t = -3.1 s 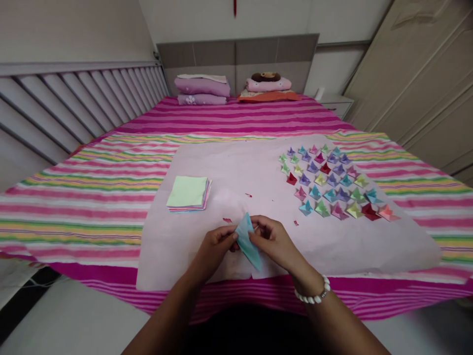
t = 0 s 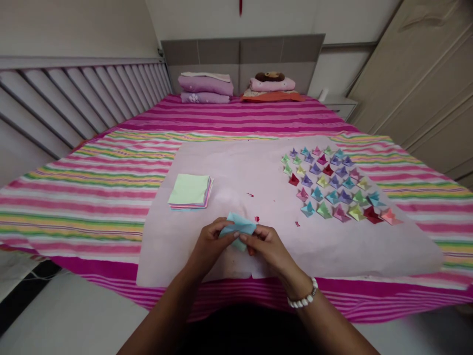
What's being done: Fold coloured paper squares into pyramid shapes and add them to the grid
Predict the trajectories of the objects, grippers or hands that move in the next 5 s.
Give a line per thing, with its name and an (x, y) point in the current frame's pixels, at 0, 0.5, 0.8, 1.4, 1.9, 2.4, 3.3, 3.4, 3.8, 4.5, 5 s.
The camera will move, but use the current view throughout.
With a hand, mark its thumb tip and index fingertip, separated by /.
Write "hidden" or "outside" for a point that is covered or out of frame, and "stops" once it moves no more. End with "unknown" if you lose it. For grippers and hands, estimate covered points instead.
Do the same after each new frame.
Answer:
light blue folded paper: (239, 227) (241, 228) (243, 225) (245, 226) (242, 234) (239, 236) (245, 237) (245, 236) (245, 232) (247, 232) (245, 226)
left hand: (241, 232)/(242, 231) (234, 237)/(245, 234) (238, 237)/(245, 233) (241, 236)/(241, 223) (243, 237)/(244, 236) (229, 222)/(240, 223) (240, 234)/(246, 231) (240, 234)/(246, 231) (240, 230)/(247, 227) (252, 241)/(235, 208) (245, 238)/(245, 224)
right hand: (240, 236)/(243, 241) (250, 232)/(250, 242) (244, 234)/(245, 237) (244, 234)/(252, 234) (244, 237)/(248, 231) (248, 233)/(249, 233) (247, 228)/(245, 234) (248, 227)/(246, 234) (245, 231)/(244, 228) (250, 226)/(252, 228) (248, 224)/(251, 225)

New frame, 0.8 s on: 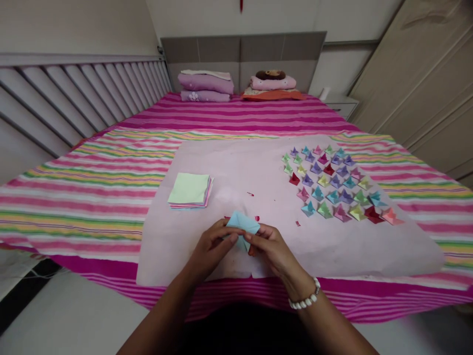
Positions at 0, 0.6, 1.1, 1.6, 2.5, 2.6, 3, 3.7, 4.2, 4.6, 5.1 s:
light blue folded paper: (243, 225) (245, 226) (242, 233) (239, 235) (245, 236) (245, 236) (245, 232) (247, 231) (245, 226) (241, 229) (241, 229)
left hand: (238, 237)/(245, 233) (241, 235)/(241, 223) (243, 236)/(244, 235) (229, 221)/(240, 222) (240, 233)/(246, 231) (240, 233)/(246, 231) (240, 229)/(247, 226) (252, 241)/(235, 207) (245, 237)/(245, 223) (241, 231)/(236, 217) (245, 232)/(234, 214)
right hand: (244, 234)/(245, 237) (244, 233)/(252, 233) (244, 237)/(248, 230) (248, 232)/(249, 233) (247, 227)/(246, 233) (248, 226)/(246, 234) (245, 230)/(244, 227) (250, 226)/(252, 227) (248, 223)/(251, 224) (247, 229)/(243, 220) (250, 232)/(241, 227)

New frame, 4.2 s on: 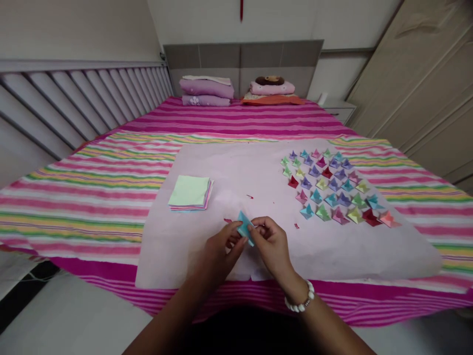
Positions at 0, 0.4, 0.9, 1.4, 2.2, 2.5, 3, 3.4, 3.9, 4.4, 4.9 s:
left hand: (244, 239)/(244, 225) (241, 233)/(236, 219) (244, 234)/(234, 216) (243, 236)/(231, 221) (242, 230)/(239, 230) (244, 229)/(238, 225) (241, 229)/(240, 231) (236, 233)/(240, 225) (238, 234)/(242, 229) (239, 234)/(240, 225) (239, 230)/(238, 225)
right hand: (248, 225)/(250, 226) (247, 231)/(243, 222) (250, 234)/(241, 229) (257, 222)/(257, 224) (248, 225)/(246, 217) (246, 226)/(244, 223) (246, 228)/(243, 223) (247, 230)/(242, 225) (250, 229)/(249, 211) (248, 230)/(239, 226) (247, 226)/(242, 223)

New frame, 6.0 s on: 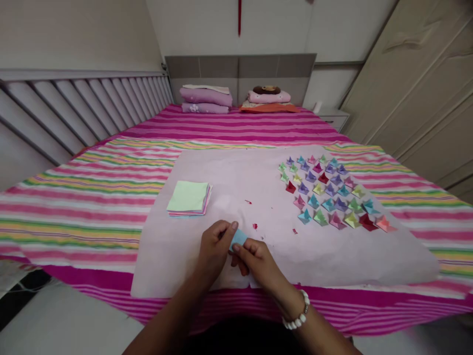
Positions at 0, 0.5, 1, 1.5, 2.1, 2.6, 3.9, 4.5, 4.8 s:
light blue folded paper: (238, 239) (244, 232) (245, 231) (246, 235) (244, 242) stops
left hand: (238, 223)/(234, 240) (241, 239)/(235, 226) (240, 236)/(234, 233) (245, 242)/(242, 235) (243, 243)/(245, 240) (239, 242)/(241, 244) (241, 247)/(243, 243) (241, 249)/(241, 234) (241, 246)/(244, 235)
right hand: (233, 243)/(233, 261) (242, 239)/(243, 256) (243, 239)/(243, 240) (248, 241)/(251, 234) (248, 243)/(248, 239) (252, 243)/(249, 242) (249, 243)/(250, 232) (248, 244)/(246, 239) (248, 243)/(244, 237)

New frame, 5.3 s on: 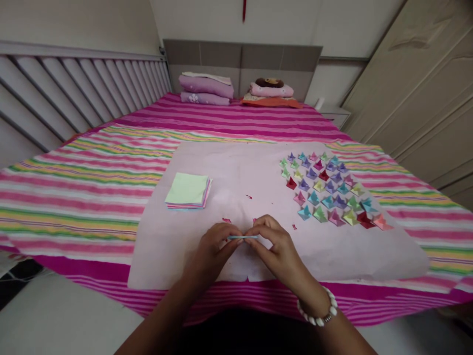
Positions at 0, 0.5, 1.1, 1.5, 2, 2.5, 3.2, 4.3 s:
light blue folded paper: (244, 238) (242, 242) (240, 229) (247, 243) (249, 245) (247, 243) (242, 231) (244, 229)
left hand: (241, 239)/(244, 239) (240, 237)/(232, 242) (242, 235)/(243, 237) (242, 243)/(243, 251) (243, 247)/(240, 254) (242, 239)/(243, 244) (243, 236)/(247, 235) (242, 234)/(244, 232)
right hand: (247, 237)/(242, 238) (248, 238)/(250, 243) (251, 230)/(253, 235) (248, 235)/(250, 242) (249, 235)/(251, 243) (247, 243)/(246, 239) (246, 236)/(236, 231) (248, 231)/(242, 230)

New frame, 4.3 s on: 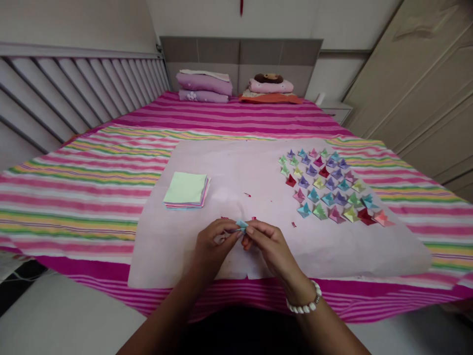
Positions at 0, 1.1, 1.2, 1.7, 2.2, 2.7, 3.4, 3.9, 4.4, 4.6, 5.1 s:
light blue folded paper: (242, 228) (241, 236) (241, 238) (245, 245) (251, 250) (258, 245) (255, 261) (253, 262) (256, 260) (253, 260) (252, 258)
left hand: (240, 233)/(242, 230) (244, 222)/(237, 239) (245, 222)/(237, 240) (249, 230)/(236, 246) (256, 236)/(244, 255) (254, 250)/(250, 242) (258, 269)/(252, 260) (255, 263)/(255, 258) (253, 257)/(253, 256) (250, 254)/(253, 254) (255, 258)/(248, 254)
right hand: (245, 229)/(240, 229) (237, 237)/(236, 250) (239, 237)/(236, 252) (244, 248)/(235, 259) (252, 255)/(242, 268) (261, 256)/(254, 263) (259, 266)/(261, 257) (256, 263)/(259, 257) (260, 256)/(258, 254) (260, 256)/(259, 255) (255, 256)/(254, 252)

